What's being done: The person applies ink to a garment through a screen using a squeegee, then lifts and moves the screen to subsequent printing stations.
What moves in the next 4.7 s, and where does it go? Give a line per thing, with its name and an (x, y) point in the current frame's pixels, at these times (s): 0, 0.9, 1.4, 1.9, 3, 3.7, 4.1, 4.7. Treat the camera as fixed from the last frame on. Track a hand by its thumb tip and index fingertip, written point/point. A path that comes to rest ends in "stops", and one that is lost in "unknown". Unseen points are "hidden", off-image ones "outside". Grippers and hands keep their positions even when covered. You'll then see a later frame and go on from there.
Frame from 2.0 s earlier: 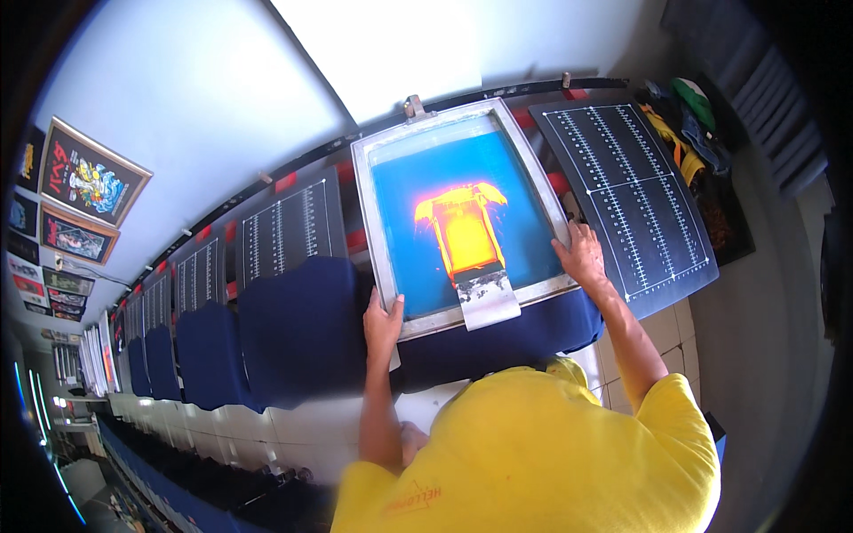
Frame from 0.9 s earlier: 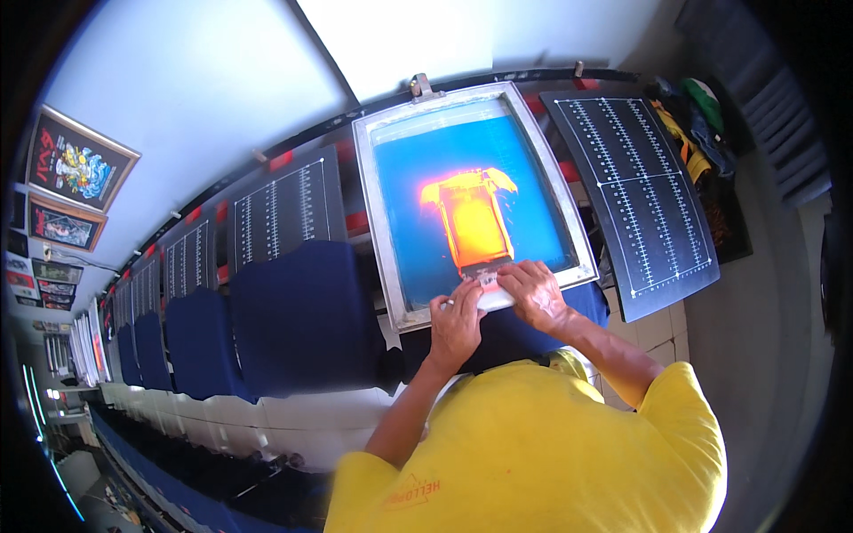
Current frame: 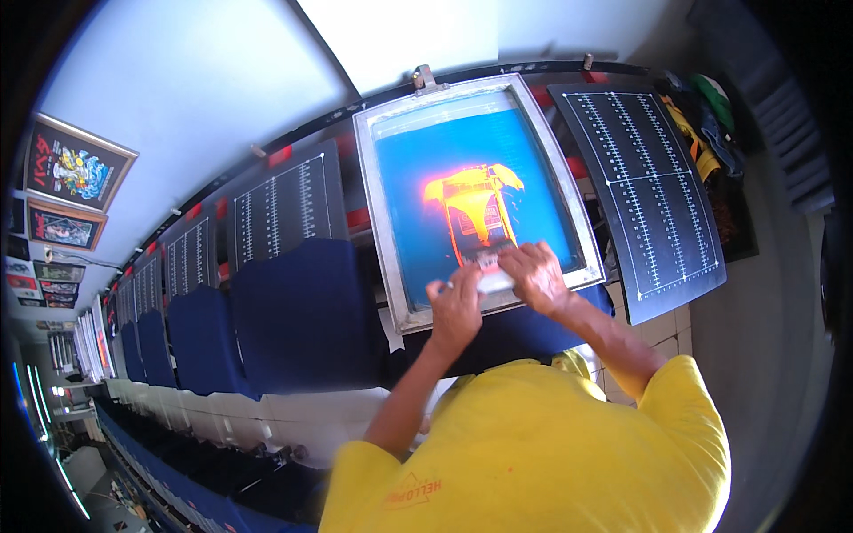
aluminium-framed blue printing screen: (473, 199) (473, 199) (473, 199) (475, 196) (459, 206) (318, 261) (305, 265) (266, 289)
metal-handled squeegee: (492, 272) (495, 280) (501, 300) (503, 292) (499, 303) (353, 355) (330, 348) (291, 374)
left hand: (472, 290)/(478, 270) (482, 303)/(485, 281) (485, 328)/(480, 304) (407, 284)/(379, 269) (387, 297)/(369, 274) (271, 343)/(257, 326) (260, 334)/(249, 320) (225, 355)/(216, 339)
right hand: (515, 273)/(506, 263) (524, 287)/(513, 274) (514, 328)/(519, 289) (576, 239)/(592, 225) (574, 241)/(588, 220) (411, 298)/(428, 272) (377, 306)/(393, 284) (333, 341)/(351, 318)

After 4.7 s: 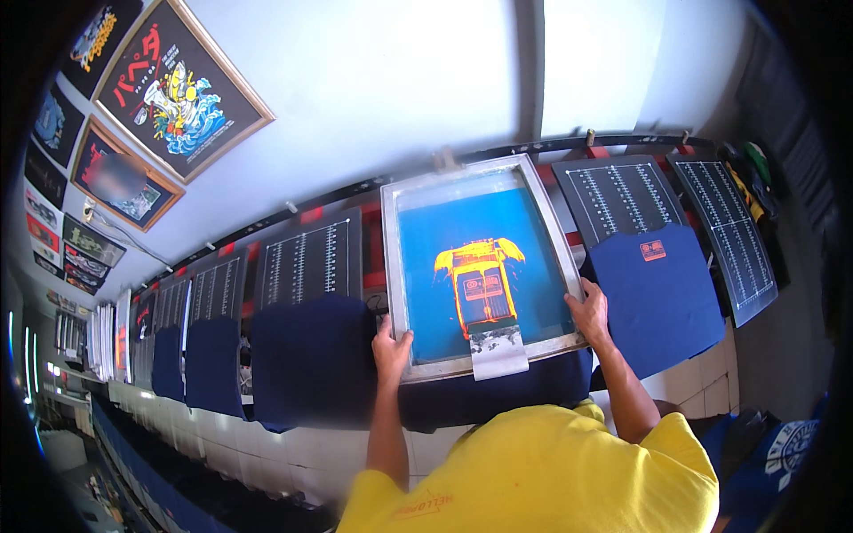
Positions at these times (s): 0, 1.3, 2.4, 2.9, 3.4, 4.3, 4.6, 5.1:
aluminium-framed blue printing screen: (478, 263) (626, 226) (368, 373) (365, 346) (382, 325) (456, 305) (480, 265) (462, 286)
metal-handled squeegee: (497, 350) (626, 292) (394, 400) (381, 327) (406, 357) (478, 373) (498, 340) (480, 352)
left hand: (410, 332)/(395, 316) (575, 278)/(558, 266) (385, 434)/(399, 437) (382, 411)/(391, 420) (395, 393)/(404, 402) (389, 372)/(376, 361) (423, 335)/(407, 327) (410, 352)/(393, 339)
right hand: (569, 298)/(580, 280) (663, 247)/(667, 237) (401, 412)/(393, 400) (386, 335)/(384, 323) (415, 365)/(406, 354) (542, 332)/(557, 318) (557, 297)/(567, 289) (532, 323)/(543, 302)

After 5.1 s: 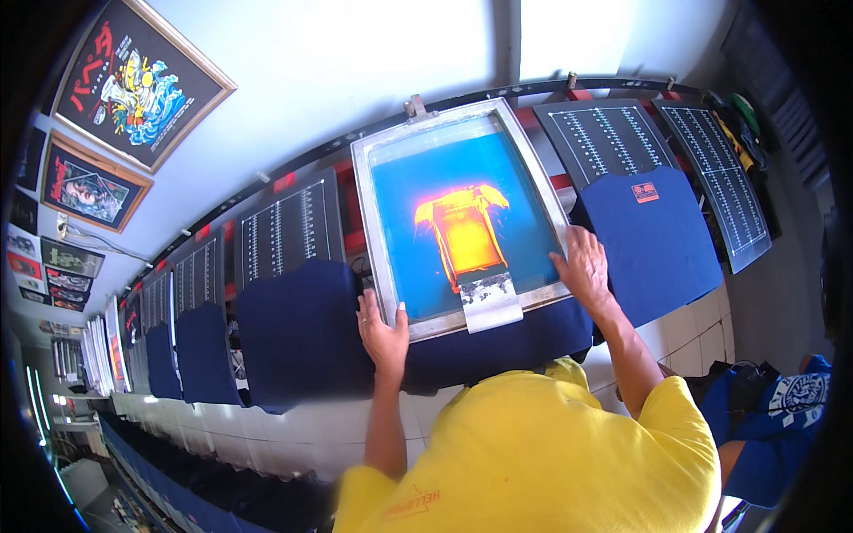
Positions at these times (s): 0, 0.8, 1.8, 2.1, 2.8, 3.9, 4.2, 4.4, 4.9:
aluminium-framed blue printing screen: (461, 215) (457, 216) (457, 216) (457, 216) (457, 216) (412, 261) (364, 263) (323, 284) (302, 304)
metal-handled squeegee: (489, 300) (431, 322) (444, 282) (423, 223) (403, 376) (451, 348) (413, 342) (379, 358) (356, 375)
left hand: (402, 306)/(379, 293) (413, 336)/(416, 319) (426, 294)/(428, 275) (411, 234)/(411, 216) (382, 397)/(380, 383) (357, 339)/(326, 319) (321, 334)/(300, 315) (296, 352)/(276, 333) (276, 365)/(259, 347)
right hand: (551, 259)/(563, 232) (453, 327)/(442, 317) (462, 280)/(452, 270) (441, 222)/(436, 218) (428, 379)/(413, 370) (530, 285)/(551, 268) (482, 287)/(499, 269) (449, 313)/(468, 296) (419, 332)/(437, 313)

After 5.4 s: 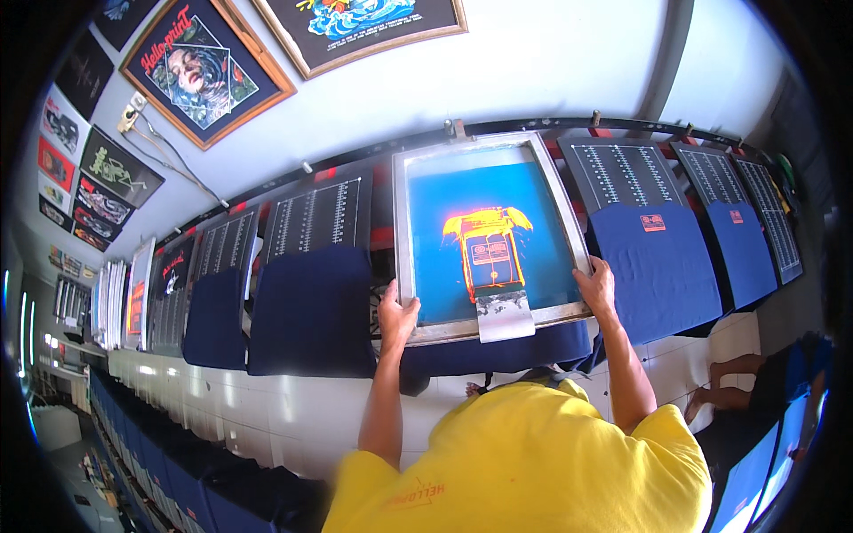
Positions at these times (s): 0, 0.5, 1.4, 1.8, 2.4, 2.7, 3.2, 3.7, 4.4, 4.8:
metal-handled squeegee: (504, 313) (499, 303) (495, 309) (497, 300) (503, 258) (501, 211) (485, 216) (503, 303) (501, 307) (499, 313)
left hand: (417, 298)/(396, 279) (413, 289)/(394, 271) (413, 289)/(400, 273) (413, 304)/(405, 293) (490, 319)/(506, 326) (487, 325)/(501, 337) (488, 325)/(503, 337) (491, 326)/(505, 333) (414, 298)/(395, 284) (412, 299)/(400, 290)
right hand: (577, 271)/(589, 257) (570, 263)/(583, 251) (565, 266)/(578, 259) (535, 304)/(536, 275) (520, 269)/(513, 250) (514, 223)/(512, 208) (503, 224)/(499, 211) (521, 327)/(512, 298) (568, 263)/(583, 250) (568, 265)/(581, 254)

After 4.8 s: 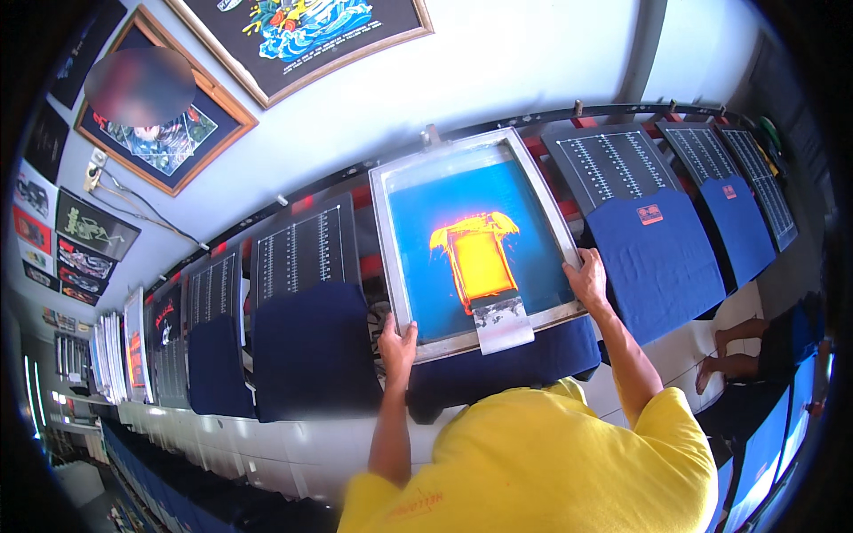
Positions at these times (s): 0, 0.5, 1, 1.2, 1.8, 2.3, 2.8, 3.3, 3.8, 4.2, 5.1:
aluminium-framed blue printing screen: (475, 241) (474, 241) (474, 241) (474, 241) (474, 241) (474, 241) (474, 241) (474, 241) (478, 238) (478, 241) (392, 279)
metal-handled squeegee: (503, 324) (503, 320) (500, 316) (504, 321) (488, 294) (478, 253) (486, 273) (502, 308) (507, 311) (511, 324) (451, 354)
left hand: (413, 323)/(399, 315) (465, 344)/(461, 323) (484, 330)/(489, 310) (489, 335)/(492, 314) (472, 310)/(476, 289) (462, 263)/(465, 246) (471, 287)/(474, 267) (494, 334)/(494, 316) (418, 309)/(389, 291) (426, 318)/(397, 301) (355, 347)/(329, 326)
right hand: (566, 265)/(578, 252) (528, 340)/(514, 306) (522, 321)/(516, 310) (523, 319)/(515, 311) (508, 295)/(501, 285) (496, 250)/(494, 246) (506, 272)/(501, 262) (509, 337)/(507, 303) (574, 259)/(588, 246) (575, 267)/(588, 255) (530, 302)/(545, 282)

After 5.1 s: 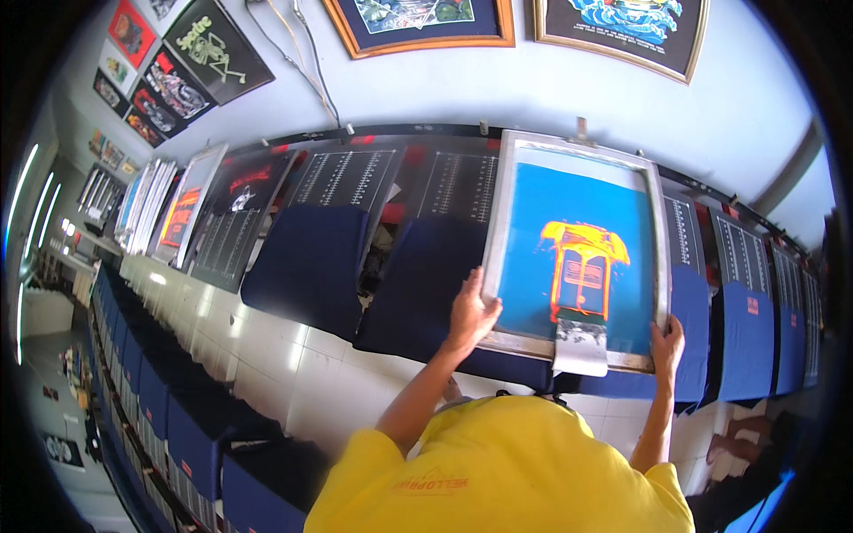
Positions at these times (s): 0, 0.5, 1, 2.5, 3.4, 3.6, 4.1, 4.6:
aluminium-framed blue printing screen: (578, 251) (492, 234) (488, 224) (487, 214) (484, 222) stops
metal-handled squeegee: (581, 344) (491, 317) (483, 300) (462, 292) (476, 283) (496, 245) (504, 216) (485, 285)
left hand: (496, 300)/(476, 269) (414, 279)/(400, 253) (410, 262)/(397, 237) (387, 258)/(378, 241) (455, 313)/(468, 326) (459, 315)/(469, 332) (462, 320)/(469, 336) (460, 321)/(468, 339)
right hand: (652, 325)/(665, 315) (574, 302)/(591, 291) (565, 287)/(581, 279) (552, 270)/(567, 259) (494, 300)/(488, 276) (509, 258)/(509, 245) (515, 228)/(515, 217) (501, 304)/(498, 280)

